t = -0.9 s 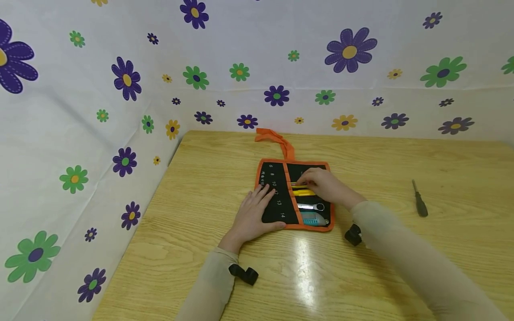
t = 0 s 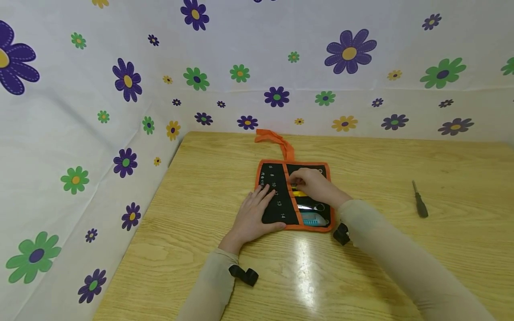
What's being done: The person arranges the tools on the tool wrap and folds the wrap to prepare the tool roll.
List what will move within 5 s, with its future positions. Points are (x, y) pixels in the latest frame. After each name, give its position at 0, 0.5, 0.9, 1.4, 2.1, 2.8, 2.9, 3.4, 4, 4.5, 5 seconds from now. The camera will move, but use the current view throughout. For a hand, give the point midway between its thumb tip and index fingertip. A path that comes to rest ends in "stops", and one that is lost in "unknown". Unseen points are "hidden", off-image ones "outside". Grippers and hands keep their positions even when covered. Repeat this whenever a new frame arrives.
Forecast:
black-handled screwdriver: (419, 202) (419, 202) (419, 202) (420, 201) (420, 201) (398, 185) (389, 183) (333, 176) (305, 176) (299, 177) (294, 178)
right hand: (292, 185) (309, 182) (345, 185) (392, 185) (409, 192) (392, 187) (382, 184) (331, 178) (305, 177) (301, 178) (294, 177)

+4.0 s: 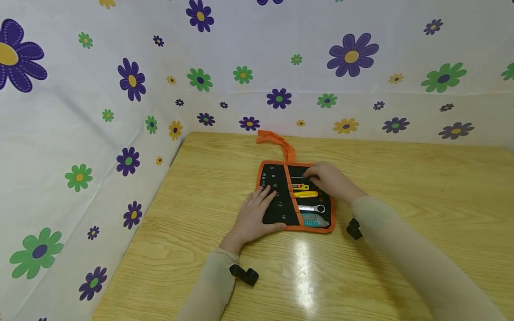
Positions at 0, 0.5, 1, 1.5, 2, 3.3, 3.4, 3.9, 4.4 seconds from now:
black-handled screwdriver: (306, 177) (300, 178) stops
right hand: (306, 178) (302, 179) (295, 178) (314, 178) (308, 178) (309, 211) (309, 214) (309, 224) (311, 212)

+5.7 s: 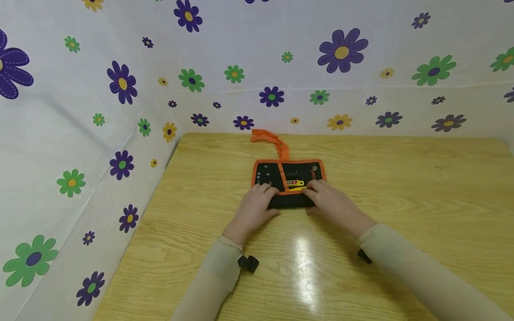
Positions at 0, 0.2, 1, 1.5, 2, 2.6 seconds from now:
black tool wrap with orange trim: (289, 185) (289, 185) (296, 194) (293, 192) (292, 192) (296, 196)
left hand: (281, 201) (280, 199) (284, 194) (282, 187) (280, 196) (279, 190)
right hand: (304, 200) (305, 198) (310, 190) (306, 196) (309, 192) (315, 189)

